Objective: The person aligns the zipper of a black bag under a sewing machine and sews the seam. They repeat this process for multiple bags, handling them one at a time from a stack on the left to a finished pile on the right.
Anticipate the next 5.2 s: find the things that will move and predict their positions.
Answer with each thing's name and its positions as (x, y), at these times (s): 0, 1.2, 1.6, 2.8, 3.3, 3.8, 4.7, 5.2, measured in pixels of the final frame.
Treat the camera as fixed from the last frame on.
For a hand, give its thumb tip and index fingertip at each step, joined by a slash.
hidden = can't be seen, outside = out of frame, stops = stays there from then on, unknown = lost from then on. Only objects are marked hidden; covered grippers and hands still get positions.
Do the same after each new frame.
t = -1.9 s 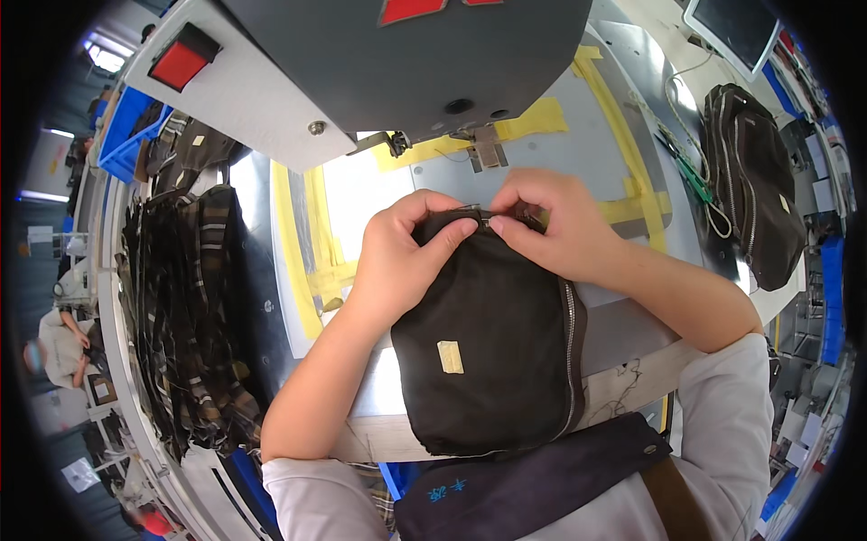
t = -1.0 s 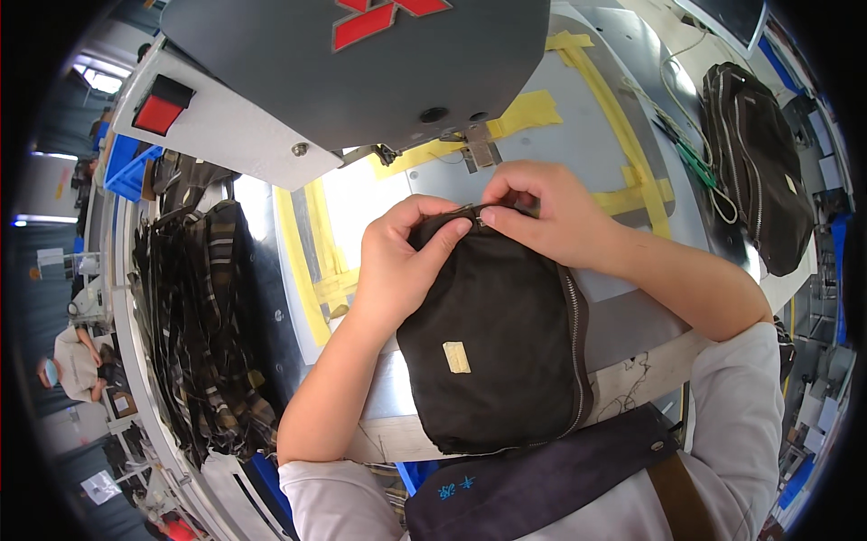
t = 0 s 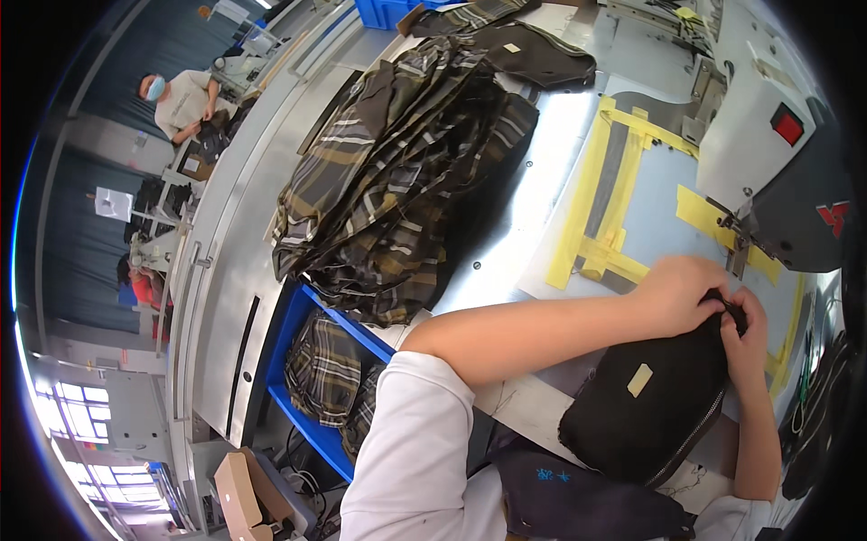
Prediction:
black zippered bag with yellow sticker: (656, 392) (658, 389) (658, 388) (658, 385) (656, 386) (659, 389) (655, 389) (662, 375)

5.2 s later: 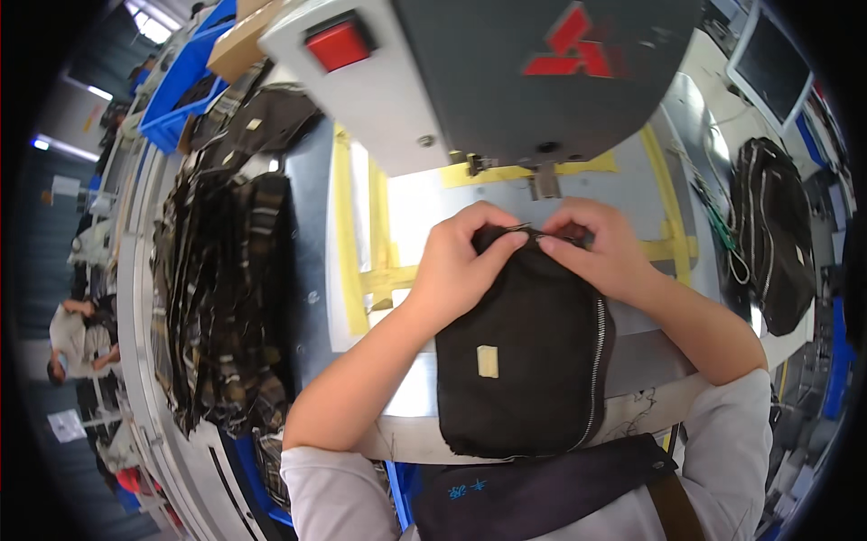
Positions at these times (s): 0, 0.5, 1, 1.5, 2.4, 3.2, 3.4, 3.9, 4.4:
black zippered bag with yellow sticker: (523, 346) (525, 350) (527, 350) (524, 350) (529, 332) (540, 311) stops
left hand: (519, 240)/(511, 230) (516, 247)/(507, 239) (515, 248)/(507, 241) (512, 241)/(504, 235) (520, 212)/(506, 203) (528, 188)/(511, 175) (527, 191)/(512, 179) (521, 195)/(515, 176) (521, 185)/(509, 167)
right hand: (544, 246)/(549, 237) (541, 248)/(545, 242) (537, 246)/(541, 239) (539, 252)/(546, 241) (553, 212)/(560, 207) (562, 187)/(560, 181) (564, 197)/(556, 197) (568, 203)/(557, 199) (561, 210)/(550, 202)

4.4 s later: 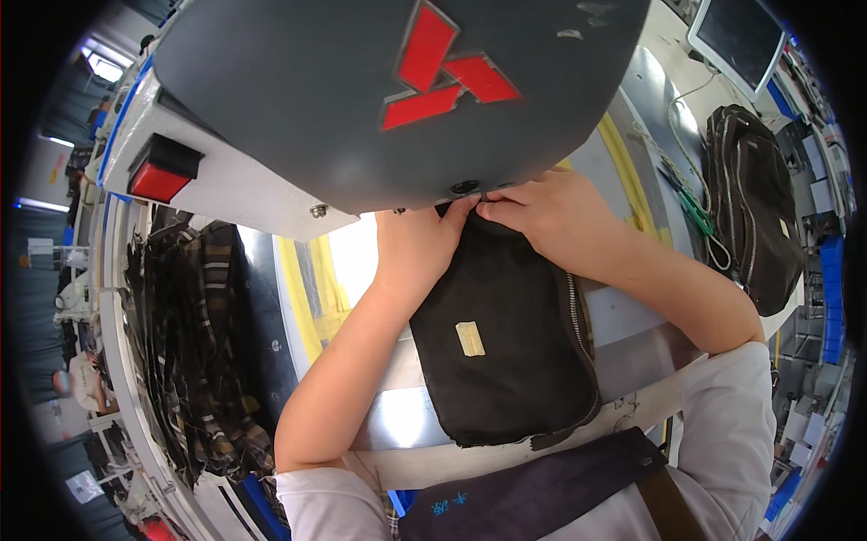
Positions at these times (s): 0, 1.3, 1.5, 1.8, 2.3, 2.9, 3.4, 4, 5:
left hand: (467, 195)/(452, 177) (471, 258)/(481, 219) stops
right hand: (514, 217)/(500, 210) (516, 197)/(517, 185) (520, 202)/(522, 192) (512, 195)/(513, 185) (510, 187)/(514, 186) (507, 203)/(513, 189) (516, 196)/(514, 184) (522, 203)/(511, 203) (526, 233)/(502, 204)

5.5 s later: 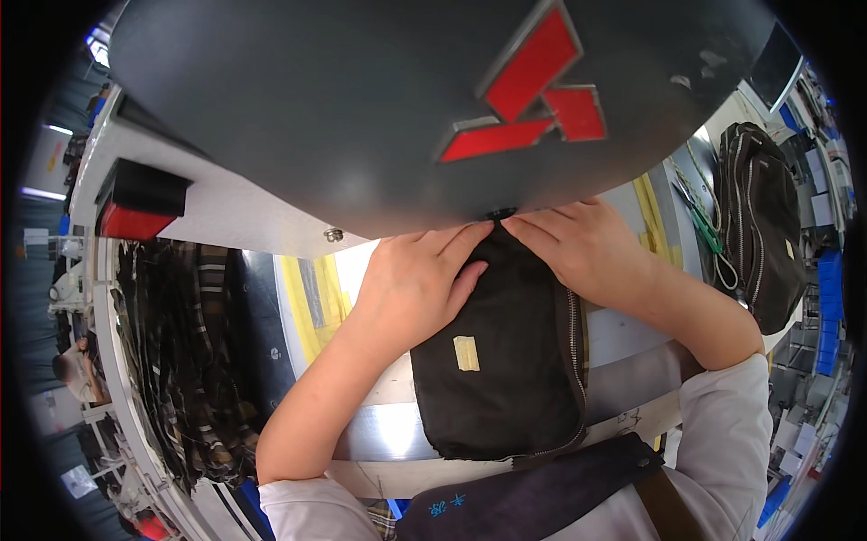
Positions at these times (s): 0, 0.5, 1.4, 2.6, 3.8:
black zippered bag with yellow sticker: (503, 342) (502, 343) (502, 330) (510, 340) (508, 325)
left hand: (473, 266)/(485, 226) (470, 265)/(485, 225) (466, 249)/(472, 213) (478, 263)/(484, 226) (471, 243)/(473, 213)
right hand: (538, 248)/(515, 216) (539, 248)/(516, 217) (535, 227)/(513, 203) (545, 243)/(520, 216) (539, 223)/(518, 200)

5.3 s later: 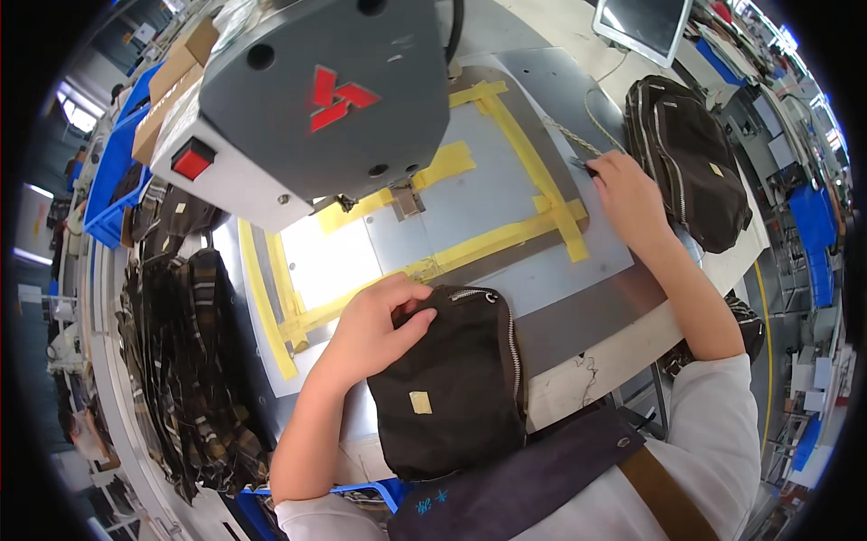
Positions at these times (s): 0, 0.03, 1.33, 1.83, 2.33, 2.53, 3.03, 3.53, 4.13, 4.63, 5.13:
black zippered bag with yellow sticker: (450, 383) (450, 381) (447, 376) (447, 382) (433, 345) (403, 336) (440, 368) (442, 314) (479, 336) (471, 338) (469, 343)
green thread snips: (591, 169) (598, 171) (497, 189) (497, 189) (497, 189) (497, 189) (502, 185) (532, 170) stops
left hand: (428, 315)/(423, 304) (430, 313)/(425, 303) (430, 307)/(422, 297) (428, 343)/(436, 338) (375, 273)/(367, 271) (310, 263)/(304, 268) (416, 312)/(410, 286) (367, 282)/(363, 274) (410, 265)/(403, 253) (415, 267)/(413, 264) (415, 274)/(412, 269)
right hand: (589, 187)/(587, 173) (602, 178)/(599, 165) (461, 298)/(456, 285) (488, 326)/(482, 321) (449, 302)/(435, 236) (468, 321)/(441, 268) (509, 201)/(499, 181) (461, 222)/(456, 207) (436, 247)/(444, 245) (434, 251)/(432, 247) (434, 264)/(424, 251)

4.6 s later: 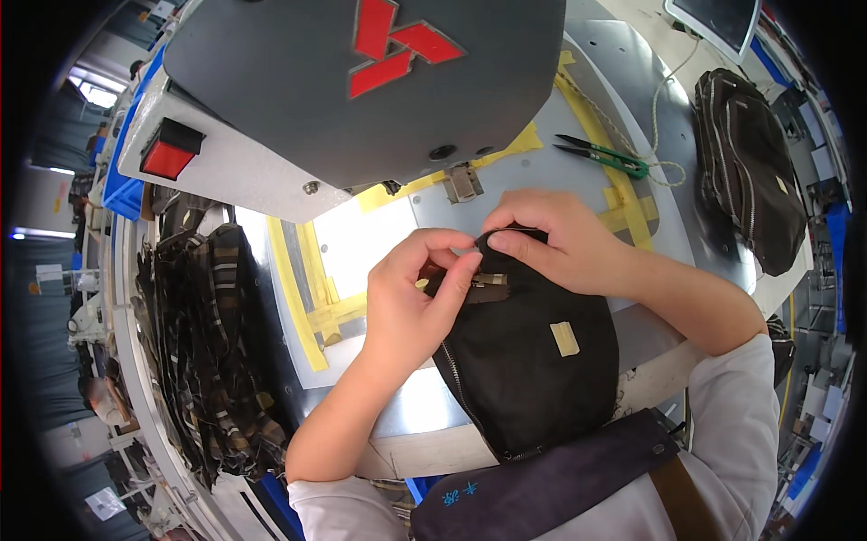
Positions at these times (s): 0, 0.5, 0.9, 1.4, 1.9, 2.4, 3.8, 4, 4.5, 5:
black zippered bag with yellow sticker: (528, 346) (526, 352) (524, 355) (523, 355) (522, 356) (518, 356) (527, 364) (521, 361) stops
left hand: (471, 260)/(469, 255) (469, 266)/(466, 261) (469, 268)/(469, 263) (465, 267)/(462, 265) (468, 267)/(458, 262) (464, 261)/(454, 253) (484, 301)/(491, 289) (471, 287)/(473, 272) (464, 284)/(462, 276) (469, 281)/(467, 266)
right hand: (495, 242)/(492, 236) (494, 257)/(484, 242) (503, 262)/(485, 253) (506, 274)/(500, 261) (511, 277)/(504, 270) (506, 287)/(508, 285) (505, 259)/(507, 252) (494, 264)/(498, 260) (504, 279)/(505, 279) (500, 281)/(500, 277)

